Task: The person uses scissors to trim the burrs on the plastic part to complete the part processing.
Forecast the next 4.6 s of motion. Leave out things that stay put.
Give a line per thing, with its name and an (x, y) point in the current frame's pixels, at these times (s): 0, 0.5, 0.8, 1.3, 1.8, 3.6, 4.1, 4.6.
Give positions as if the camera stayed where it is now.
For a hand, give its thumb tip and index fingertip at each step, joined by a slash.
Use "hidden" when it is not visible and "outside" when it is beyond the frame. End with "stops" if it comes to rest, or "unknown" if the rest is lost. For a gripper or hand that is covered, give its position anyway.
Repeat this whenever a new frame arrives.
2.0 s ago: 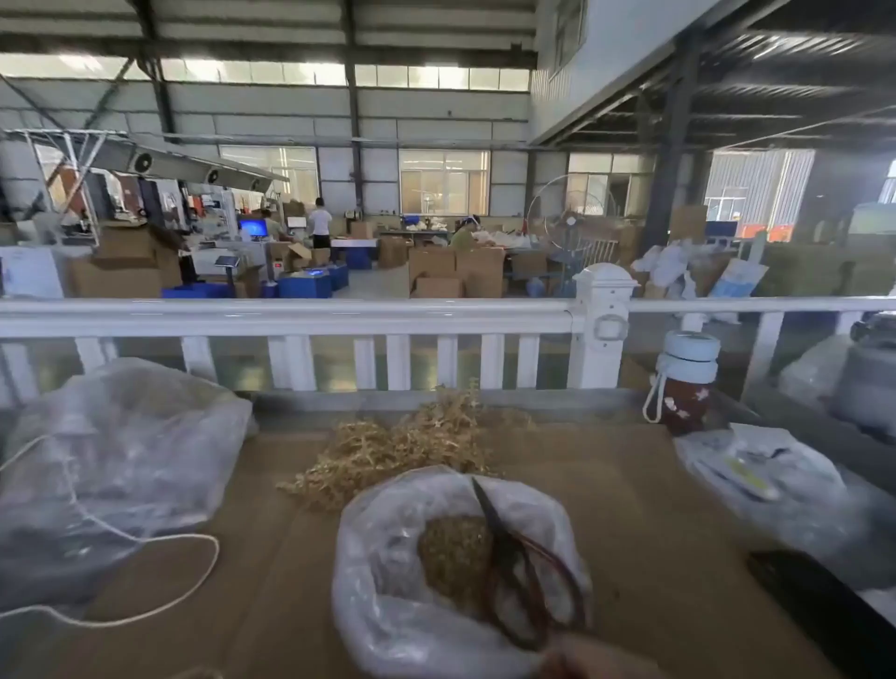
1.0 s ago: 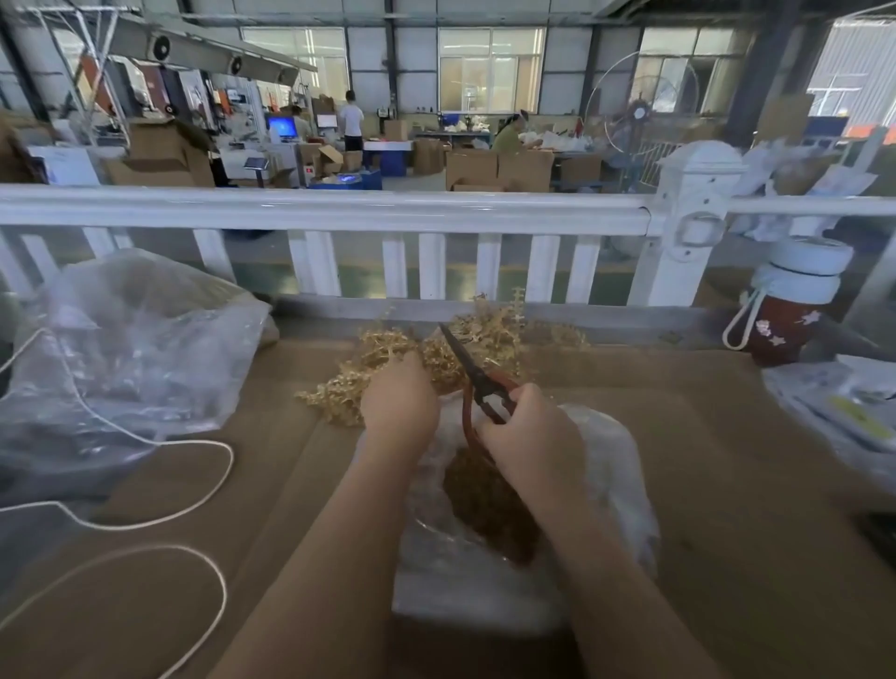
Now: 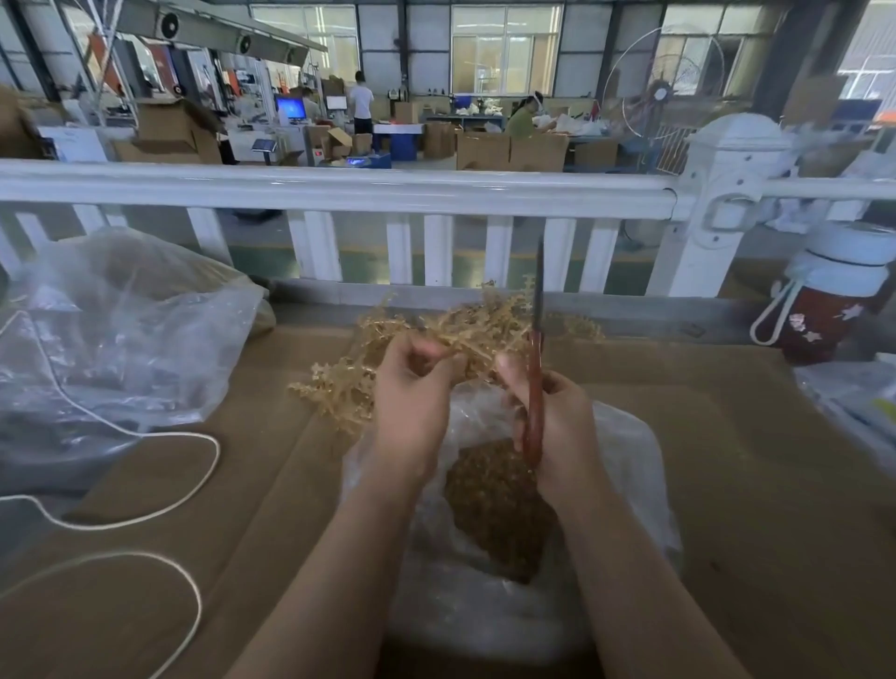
red-handled scissors: (536, 350) (567, 330) (589, 335) (580, 342) (591, 341) (541, 341) (551, 344) (527, 346)
gold plastic sprue: (445, 350) (466, 360) (461, 361) (461, 365) (443, 350) (316, 428) stops
gold plastic sprue: hidden hidden hidden hidden hidden (436, 361) (425, 365) (463, 388)
left hand: (459, 362)/(443, 360) (512, 386)/(481, 365) (425, 348)/(443, 368) (418, 340)/(410, 344) (401, 360)/(367, 342) (484, 383)/(477, 372) (458, 365)/(431, 369) (457, 393)/(458, 327)
right hand: (496, 355)/(497, 384) (506, 367)/(513, 364) (523, 367)/(530, 359) (517, 374)/(524, 375) (511, 358)/(542, 356) (496, 378)/(497, 374) (505, 362)/(500, 369) (478, 379)/(492, 381)

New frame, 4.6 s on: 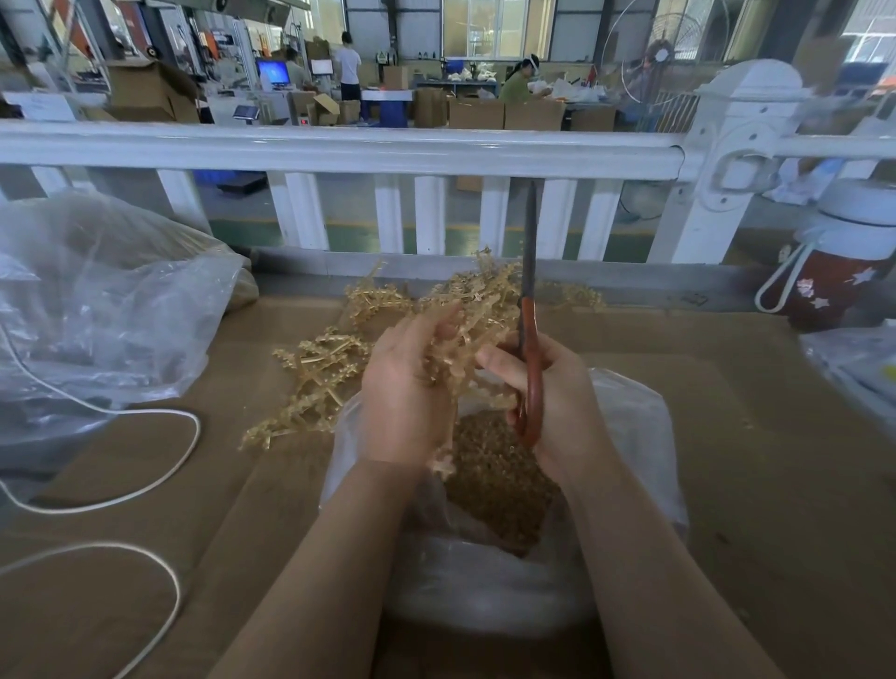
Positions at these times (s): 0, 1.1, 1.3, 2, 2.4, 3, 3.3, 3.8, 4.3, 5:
red-handled scissors: (528, 311) (615, 316) (619, 316) (602, 303) (586, 301) (594, 302) (596, 303) (558, 301) (546, 302) (529, 308)
gold plastic sprue: (459, 357) (499, 339) (500, 340) (489, 328) (461, 336) (354, 308) (294, 363) (289, 368) (321, 370) (321, 370)
left hand: (452, 364)/(452, 288) (464, 367)/(499, 399) (466, 375)/(511, 401) (474, 351)/(489, 345) (472, 343)/(478, 375) (356, 298)/(375, 306) (250, 327)/(314, 323) (324, 347)/(346, 332) (396, 300)/(414, 319) (414, 329)/(417, 353)
right hand: (475, 348)/(490, 350) (538, 322)/(557, 327) (542, 323)/(564, 332) (523, 322)/(537, 319) (512, 324)/(522, 321) (524, 322)/(531, 316) (526, 323)/(534, 319) (511, 335)/(516, 337) (501, 336)/(506, 339) (487, 341)/(497, 342)

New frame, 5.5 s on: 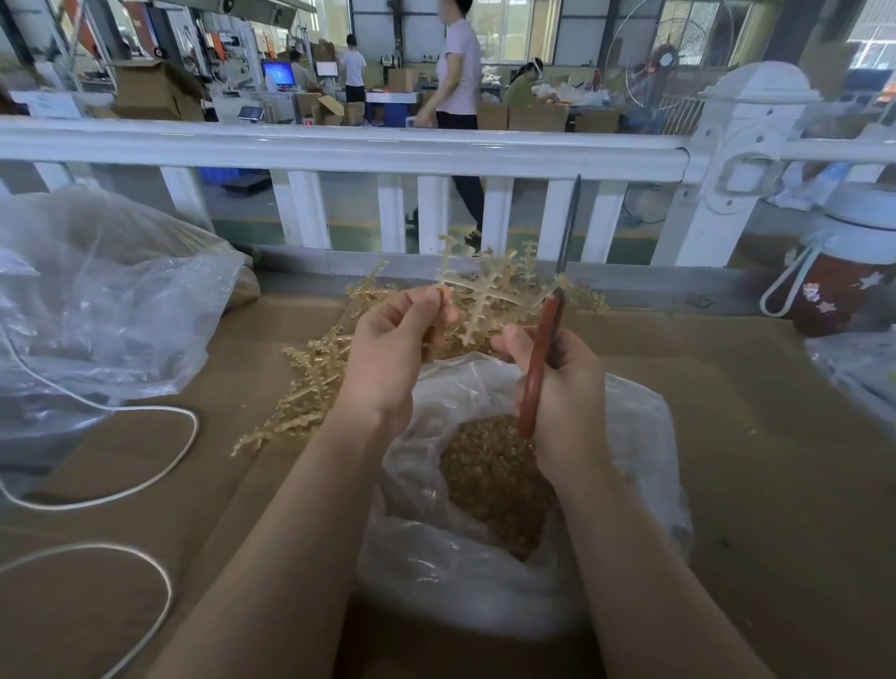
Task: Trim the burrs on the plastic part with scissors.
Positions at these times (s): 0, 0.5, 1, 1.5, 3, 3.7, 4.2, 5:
red-handled scissors: (554, 301) (577, 300) (574, 298) (560, 301) (534, 301) (537, 300) (527, 302) (477, 354)
gold plastic sprue: (486, 294) (485, 306) (340, 357) (311, 363) stops
gold plastic sprue: hidden hidden hidden (474, 319) (464, 329) (451, 340) (438, 326) (370, 310)
left hand: (431, 293)/(453, 303) (436, 310)/(459, 325) (325, 345)/(301, 342) (478, 352)/(459, 363) (493, 367)/(491, 364) (492, 367)/(493, 360) (471, 351)/(472, 344) (420, 319)/(418, 312)
right hand: (508, 326)/(506, 336) (518, 332)/(529, 332) (521, 337)/(527, 329) (518, 340)/(519, 336) (496, 341)/(496, 335) (488, 344)/(499, 334) (479, 352)/(493, 334) (431, 410)/(493, 378)

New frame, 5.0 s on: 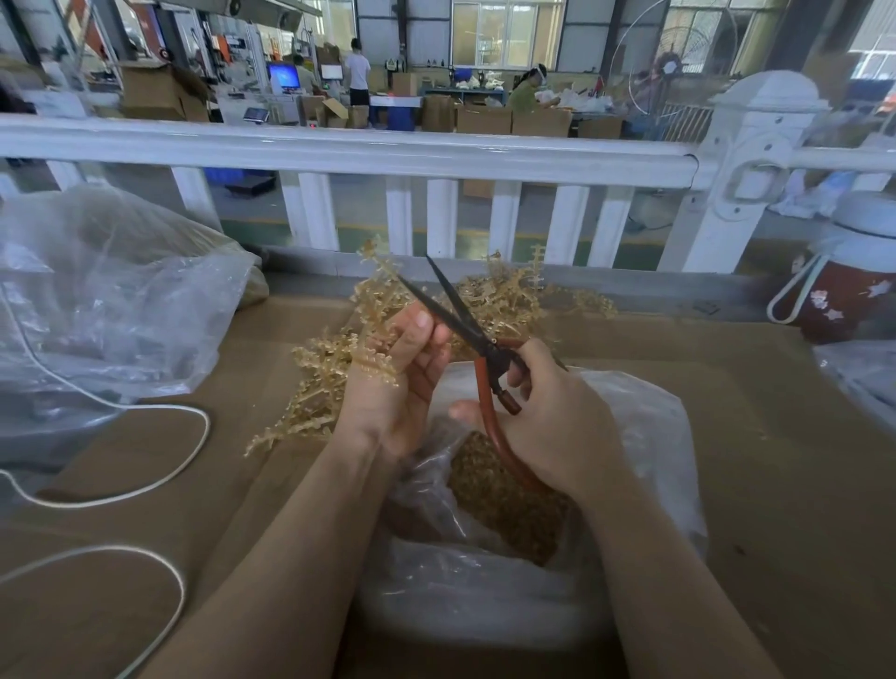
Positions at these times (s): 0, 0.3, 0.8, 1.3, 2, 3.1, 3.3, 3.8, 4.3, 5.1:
red-handled scissors: (491, 356) (488, 358) (486, 358) (489, 359) (490, 355) (489, 358) (493, 354) (514, 327) (552, 317) (521, 328)
gold plastic sprue: (385, 311) (382, 312) (383, 306) (382, 301) (388, 297) (382, 302) (387, 305) (454, 315) (471, 323) (451, 351)
left hand: (435, 320)/(433, 313) (433, 323)/(430, 314) (433, 323)/(426, 315) (432, 321)/(427, 310) (442, 329)/(443, 325) (440, 328)/(442, 324) (440, 330)/(444, 324) (487, 360)/(493, 364) (426, 317)/(400, 291) (485, 355)/(484, 349)
right hand: (446, 411)/(506, 380) (450, 414)/(508, 385) (449, 405)/(514, 390) (453, 406)/(517, 393) (453, 400)/(514, 389) (452, 402)/(513, 397) (455, 388)/(500, 394) (482, 357)/(484, 364) (513, 345)/(510, 352) (491, 365)/(492, 374)

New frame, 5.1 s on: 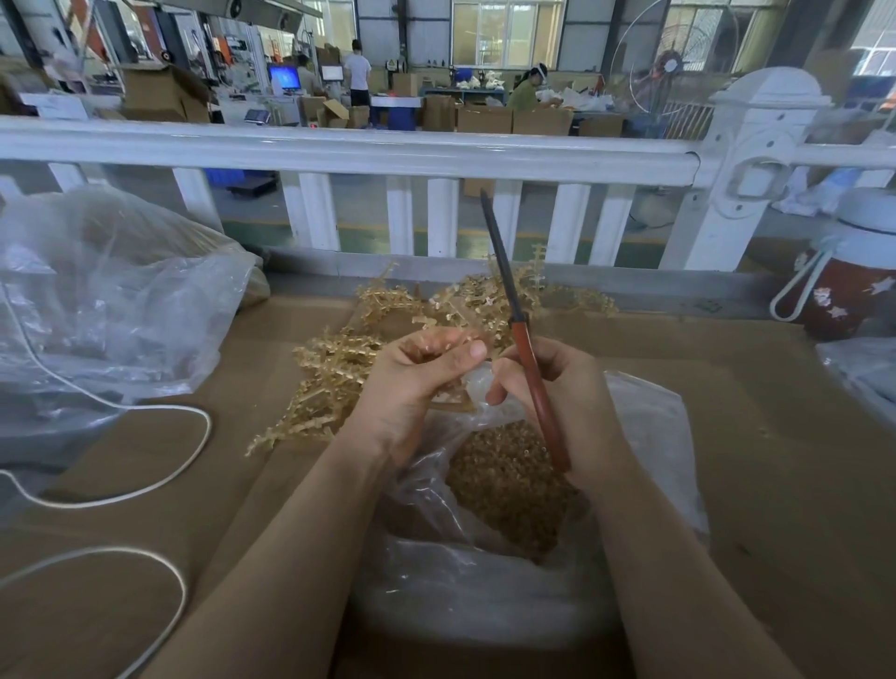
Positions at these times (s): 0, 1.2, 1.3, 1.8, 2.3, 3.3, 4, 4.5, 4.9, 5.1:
red-handled scissors: (521, 326) (492, 356) (491, 356) (493, 357) (493, 359) (494, 358) (517, 337) (515, 335) (497, 352) (495, 356)
gold plastic sprue: (451, 350) (418, 318) (418, 319) (420, 319) (420, 320) (429, 337) (464, 367) (445, 354) (436, 345) (434, 339)
left hand: (484, 354)/(484, 348) (448, 321)/(463, 333) (448, 320)/(463, 334) (444, 320)/(452, 333) (431, 319)/(440, 323) (443, 324)/(454, 340) (486, 358)/(490, 365) (479, 345)/(471, 353) (452, 327)/(457, 329) (445, 326)/(452, 325)
right hand: (491, 364)/(492, 373) (457, 396)/(511, 385) (459, 397)/(512, 388) (459, 399)/(513, 395) (457, 406)/(519, 401) (458, 400)/(519, 402) (482, 358)/(496, 372) (483, 367)/(494, 387) (458, 390)/(507, 372) (463, 394)/(506, 370)

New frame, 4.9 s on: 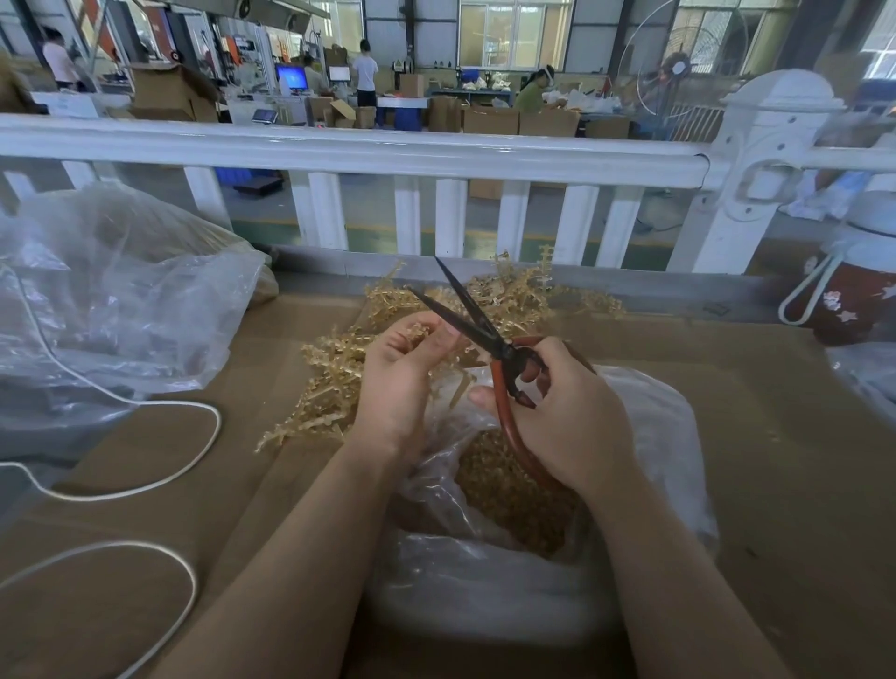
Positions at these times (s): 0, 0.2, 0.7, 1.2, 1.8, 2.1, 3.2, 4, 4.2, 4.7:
gold plastic sprue: (445, 344) (443, 339) (444, 342) (448, 346) (448, 358) (448, 366) stops
left hand: (461, 327)/(467, 329) (455, 326)/(461, 325) (461, 327)/(461, 332) (463, 332)/(461, 334) (465, 332)/(461, 316) (443, 318)/(456, 320) (452, 324)/(466, 324) stops

